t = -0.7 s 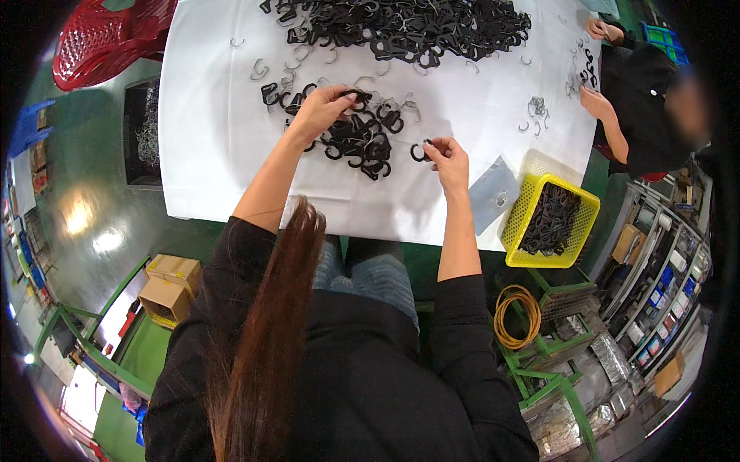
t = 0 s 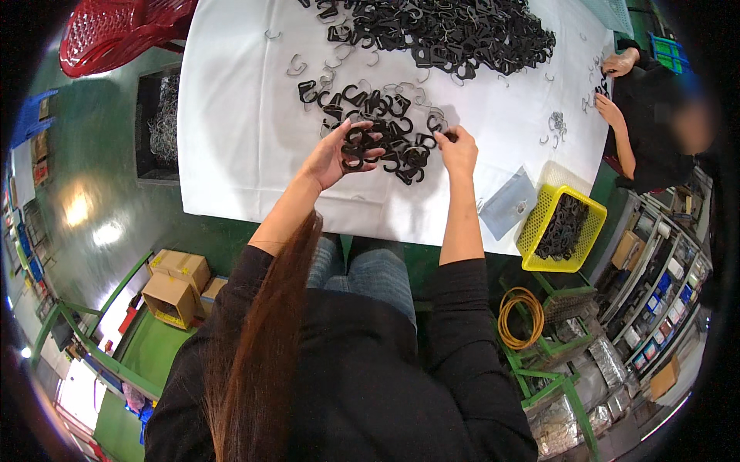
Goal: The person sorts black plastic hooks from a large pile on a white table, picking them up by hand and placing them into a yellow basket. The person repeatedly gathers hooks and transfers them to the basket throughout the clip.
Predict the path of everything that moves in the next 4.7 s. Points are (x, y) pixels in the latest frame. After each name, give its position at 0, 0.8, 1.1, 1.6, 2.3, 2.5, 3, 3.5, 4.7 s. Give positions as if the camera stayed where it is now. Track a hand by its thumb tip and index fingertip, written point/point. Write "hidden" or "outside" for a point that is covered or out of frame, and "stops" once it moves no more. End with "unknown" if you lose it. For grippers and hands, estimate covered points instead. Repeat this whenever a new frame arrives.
bunch of black plastic hooks: (356, 146) (350, 155) (345, 211) (345, 161) (369, 166) (355, 168) (353, 168) (331, 162) (322, 164)
black plastic hook: hidden (443, 164) (465, 167) (465, 156) hidden hidden hidden hidden hidden
black plastic hook: (424, 142) (424, 142) (424, 142) (424, 142) (416, 145) (445, 156) hidden hidden hidden
left hand: (347, 119)/(371, 124) (348, 127)/(367, 135) (368, 187)/(368, 204) (353, 133)/(365, 146) (368, 141)/(381, 150) (354, 141)/(370, 148) (349, 140)/(360, 150) (324, 134)/(335, 143) (317, 135)/(327, 145)
right hand: (430, 133)/(438, 132) (448, 151)/(450, 152) (461, 152)/(462, 160) (455, 161)/(473, 160) (414, 149)/(429, 145) (436, 153)/(447, 153) (389, 150)/(411, 137) (481, 151)/(479, 144) (390, 129)/(414, 124)

